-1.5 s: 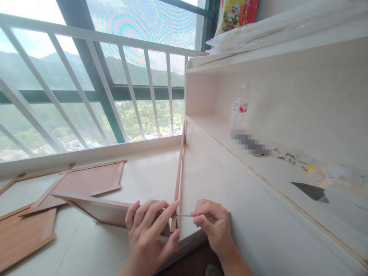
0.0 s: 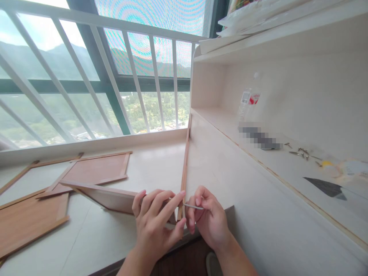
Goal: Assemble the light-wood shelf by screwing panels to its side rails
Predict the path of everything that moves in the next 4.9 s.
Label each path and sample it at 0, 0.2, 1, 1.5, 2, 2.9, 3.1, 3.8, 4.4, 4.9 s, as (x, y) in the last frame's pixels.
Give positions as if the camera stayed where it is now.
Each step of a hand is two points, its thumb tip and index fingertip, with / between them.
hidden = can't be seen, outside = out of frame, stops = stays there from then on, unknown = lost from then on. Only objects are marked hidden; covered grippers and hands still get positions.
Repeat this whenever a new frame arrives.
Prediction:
light-wood shelf panel: (118, 200) (118, 199) (117, 201) (116, 201) (114, 203) (111, 206) (111, 207) (110, 215) stops
light-wood side rail frame: (185, 167) (186, 167) (185, 165) (184, 166) (184, 165) (183, 166) (183, 166) (178, 172) (176, 168) (177, 171)
left hand: (180, 211)/(183, 194) (180, 211)/(183, 194) (179, 210)/(182, 194) (179, 211)/(182, 194) (178, 211)/(177, 194) (178, 212)/(177, 196) (178, 212)/(177, 196) (184, 218)/(180, 199) stops
right hand: (200, 200)/(199, 207) (201, 199)/(199, 207) (199, 205)/(202, 205) (200, 206)/(199, 205) (198, 205)/(202, 215) (198, 204)/(203, 217) (198, 208)/(201, 217) (209, 220)/(201, 211) (203, 205)/(204, 221) (199, 206)/(198, 227)

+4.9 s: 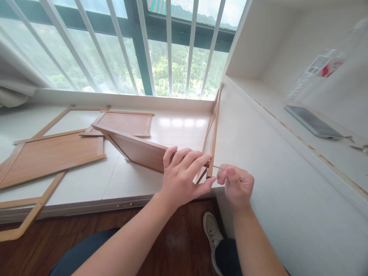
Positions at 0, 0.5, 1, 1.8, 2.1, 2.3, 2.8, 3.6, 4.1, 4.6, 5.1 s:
left hand: (212, 174)/(211, 157) (215, 174)/(208, 161) (217, 178)/(208, 162) (205, 163)/(207, 162) stops
right hand: (229, 168)/(222, 186) (230, 168)/(225, 193) (230, 166)/(230, 196) (227, 170)/(221, 179) (225, 170)/(219, 175) (225, 171)/(219, 170) (232, 169)/(224, 176) (228, 172)/(221, 178) (229, 169)/(221, 182) (229, 167)/(224, 188) (229, 166)/(222, 189)

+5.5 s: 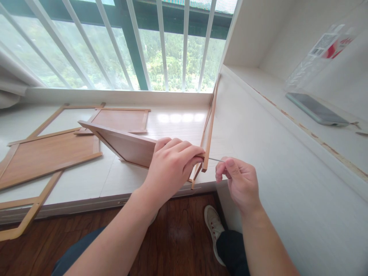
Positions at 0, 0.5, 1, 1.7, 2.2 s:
right hand: (227, 159)/(219, 177) (229, 161)/(223, 175) (232, 163)/(225, 173) (223, 166)/(221, 173) (223, 166)/(220, 171)

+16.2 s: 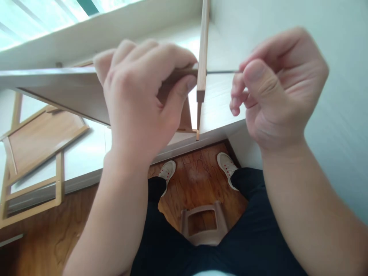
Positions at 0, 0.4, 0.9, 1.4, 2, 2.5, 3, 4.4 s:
metal hex key: (225, 72) (222, 68) (222, 64) (217, 68) (218, 68) (218, 63) stops
light-wood shelf panel: hidden (36, 63) (17, 56) (19, 61) (13, 57) stops
right hand: (245, 66)/(247, 71) (230, 94)/(231, 62) (235, 84)/(231, 52) (234, 76)/(227, 63) (232, 77)/(229, 66) (241, 75)/(226, 62) (239, 78)/(224, 68) (234, 75)/(227, 49)

